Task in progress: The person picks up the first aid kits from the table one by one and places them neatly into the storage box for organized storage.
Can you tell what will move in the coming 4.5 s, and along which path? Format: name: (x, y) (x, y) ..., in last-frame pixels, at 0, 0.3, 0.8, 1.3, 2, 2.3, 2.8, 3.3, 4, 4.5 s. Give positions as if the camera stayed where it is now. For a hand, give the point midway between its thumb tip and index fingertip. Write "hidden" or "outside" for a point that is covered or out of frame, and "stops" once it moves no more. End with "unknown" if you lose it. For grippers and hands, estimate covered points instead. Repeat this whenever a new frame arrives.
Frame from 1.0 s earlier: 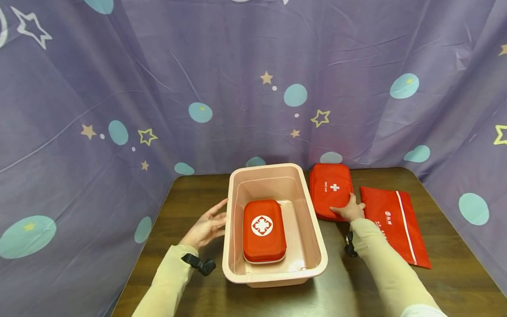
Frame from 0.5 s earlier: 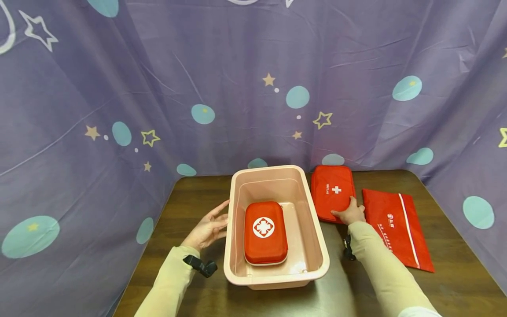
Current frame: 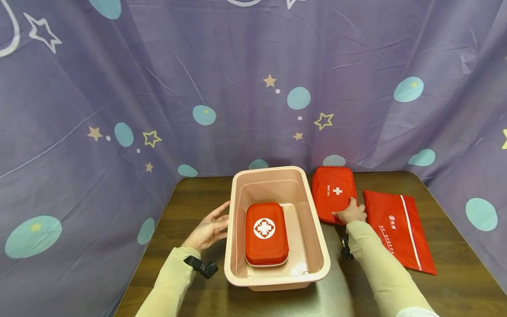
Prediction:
right hand: (337, 207) (336, 207) (339, 208) (341, 207) (349, 204) (351, 205) (350, 208) stops

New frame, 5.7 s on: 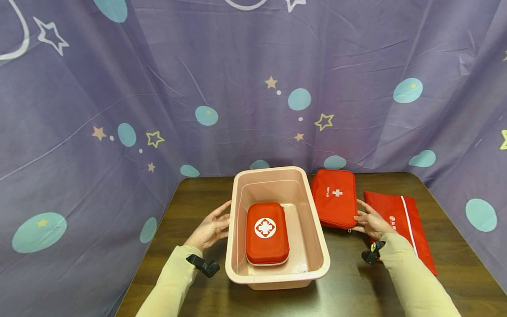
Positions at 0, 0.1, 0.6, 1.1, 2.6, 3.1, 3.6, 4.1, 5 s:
red soft zippered first aid kit with white cross: (334, 197) (334, 197) (335, 196) (332, 191) (337, 184) (338, 181) (342, 178) (346, 175) (338, 172)
right hand: (348, 207) (348, 207) (349, 205) (348, 201) (355, 197) (357, 194) (363, 190) (368, 188) (362, 185)

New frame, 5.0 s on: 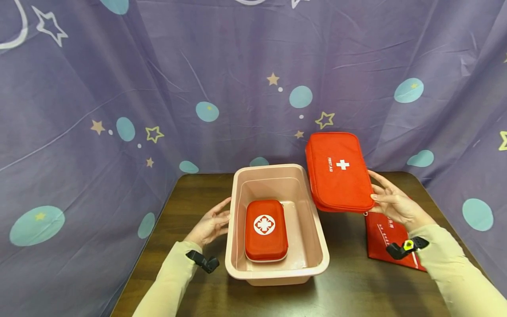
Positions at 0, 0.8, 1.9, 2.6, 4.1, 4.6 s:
red soft zippered first aid kit with white cross: (339, 171) (326, 174) (299, 191) (289, 202) (266, 214) (261, 214)
right hand: (363, 183) (352, 185) (325, 195) (313, 203) (282, 208) (276, 204)

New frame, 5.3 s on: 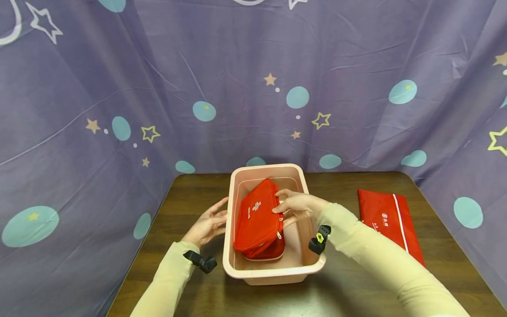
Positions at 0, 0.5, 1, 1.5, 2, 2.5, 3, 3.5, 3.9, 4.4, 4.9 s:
red soft zippered first aid kit with white cross: (258, 217) (257, 221) (261, 222) (264, 223) (264, 223) (264, 223) stops
right hand: (268, 204) (263, 208) (270, 205) (276, 208) (277, 204) (276, 200) (276, 199) (271, 198) (269, 196) (270, 191) (273, 189)

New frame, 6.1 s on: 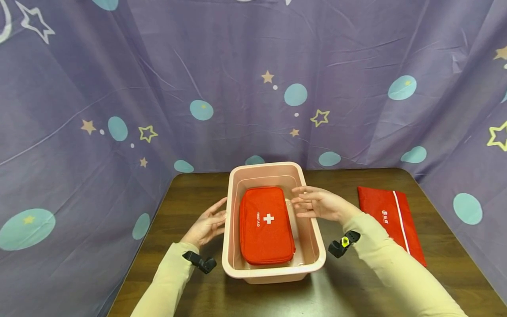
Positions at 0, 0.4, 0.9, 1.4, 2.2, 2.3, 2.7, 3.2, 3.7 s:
right hand: (290, 194) (301, 195) (310, 197) (320, 196) (346, 199) (350, 198) (361, 197) (369, 196) (382, 196)

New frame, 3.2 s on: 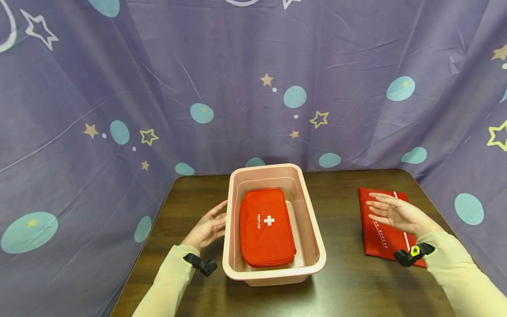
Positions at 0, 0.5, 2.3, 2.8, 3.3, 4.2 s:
right hand: (369, 197) (382, 197) (409, 221) unknown

